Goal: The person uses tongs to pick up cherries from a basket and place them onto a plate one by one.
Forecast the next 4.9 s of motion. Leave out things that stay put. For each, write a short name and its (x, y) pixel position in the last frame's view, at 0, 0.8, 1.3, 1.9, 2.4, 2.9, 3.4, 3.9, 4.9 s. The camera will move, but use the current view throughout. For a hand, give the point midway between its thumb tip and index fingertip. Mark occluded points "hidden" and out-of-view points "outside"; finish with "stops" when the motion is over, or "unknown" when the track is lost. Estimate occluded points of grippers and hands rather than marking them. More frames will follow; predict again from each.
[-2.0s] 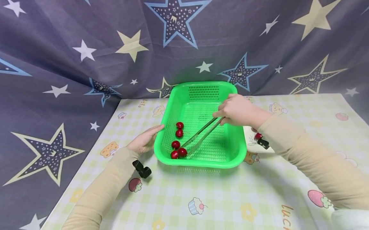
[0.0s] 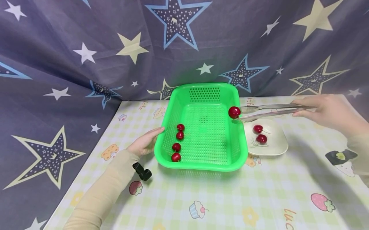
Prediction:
metal tongs: (277, 111) (300, 118) (295, 127) (278, 123) (276, 120) (283, 114) (287, 107) (270, 105) (211, 104)
red cherry: (234, 112) (259, 115) (254, 129) (246, 131) (245, 130) (253, 134) stops
right hand: (287, 110) (314, 117) (307, 125) (289, 121) (285, 117) (295, 112) (301, 105) (280, 105) (220, 102)

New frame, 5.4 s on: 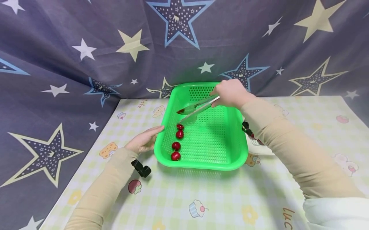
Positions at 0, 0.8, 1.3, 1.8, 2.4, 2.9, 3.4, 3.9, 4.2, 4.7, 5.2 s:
metal tongs: (200, 107) (196, 111) (196, 113) (197, 114) (202, 109) (213, 106) (230, 109) (245, 114) (256, 116) (276, 118) (294, 122)
red cherry: (180, 127) (180, 127) (180, 127) (180, 125) (181, 120) (186, 114) (197, 115) (211, 118) (219, 118) (237, 114) (256, 115)
right hand: (207, 104) (202, 107) (202, 107) (202, 108) (209, 104) (224, 101) (240, 106) (257, 113) (267, 117) (286, 119) (307, 124)

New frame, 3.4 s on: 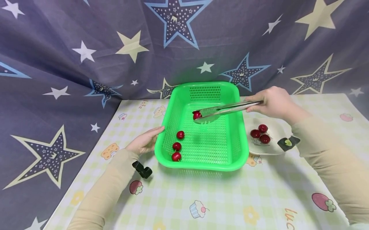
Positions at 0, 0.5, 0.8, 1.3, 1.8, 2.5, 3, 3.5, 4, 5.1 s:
metal tongs: (229, 109) (245, 114) (257, 116) (277, 117) (296, 122) (303, 134) (296, 138) (294, 140) (298, 134) (295, 122)
red cherry: (197, 115) (210, 118) (219, 118) (237, 114) (257, 115) (263, 128) (256, 138) (258, 140) stops
right hand: (240, 106) (257, 113) (267, 116) (287, 119) (309, 124) (313, 136) (304, 141) (303, 141) (308, 136) (305, 124)

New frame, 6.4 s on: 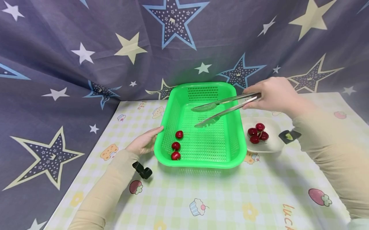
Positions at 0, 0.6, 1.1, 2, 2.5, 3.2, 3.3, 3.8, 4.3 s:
metal tongs: (228, 105) (204, 112) (198, 117) (196, 122) (196, 124) (199, 120) (201, 118) (211, 108) (226, 112)
red cherry: (179, 135) (179, 135) (179, 135) (179, 135) (179, 135) (179, 130) (181, 128) (184, 115) (196, 115)
right hand: (238, 102) (214, 106) (206, 110) (203, 115) (204, 117) (207, 113) (209, 111) (222, 104) (237, 110)

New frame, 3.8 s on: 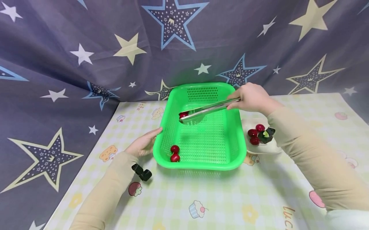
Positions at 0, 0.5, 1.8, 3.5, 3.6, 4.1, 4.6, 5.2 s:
metal tongs: (210, 109) (226, 113) (286, 114) hidden (304, 138) (305, 132) (306, 127) (297, 129)
red cherry: (183, 116) (195, 116) (249, 107) hidden (267, 140) (261, 148) stops
right hand: (222, 105) (237, 111) (300, 120) unknown

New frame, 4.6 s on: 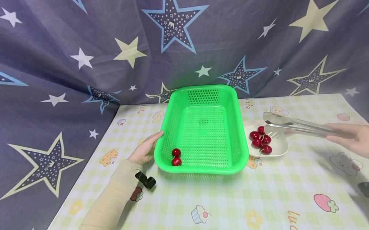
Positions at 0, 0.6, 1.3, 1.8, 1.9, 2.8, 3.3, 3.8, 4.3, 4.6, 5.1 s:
metal tongs: (308, 128) (300, 131) (275, 120) (248, 118) (245, 118) (208, 121) (200, 125) (194, 129) (190, 132) stops
right hand: (317, 127) (310, 133) (285, 119) (259, 115) (255, 115) (217, 114) (207, 117) (200, 119) (196, 123) stops

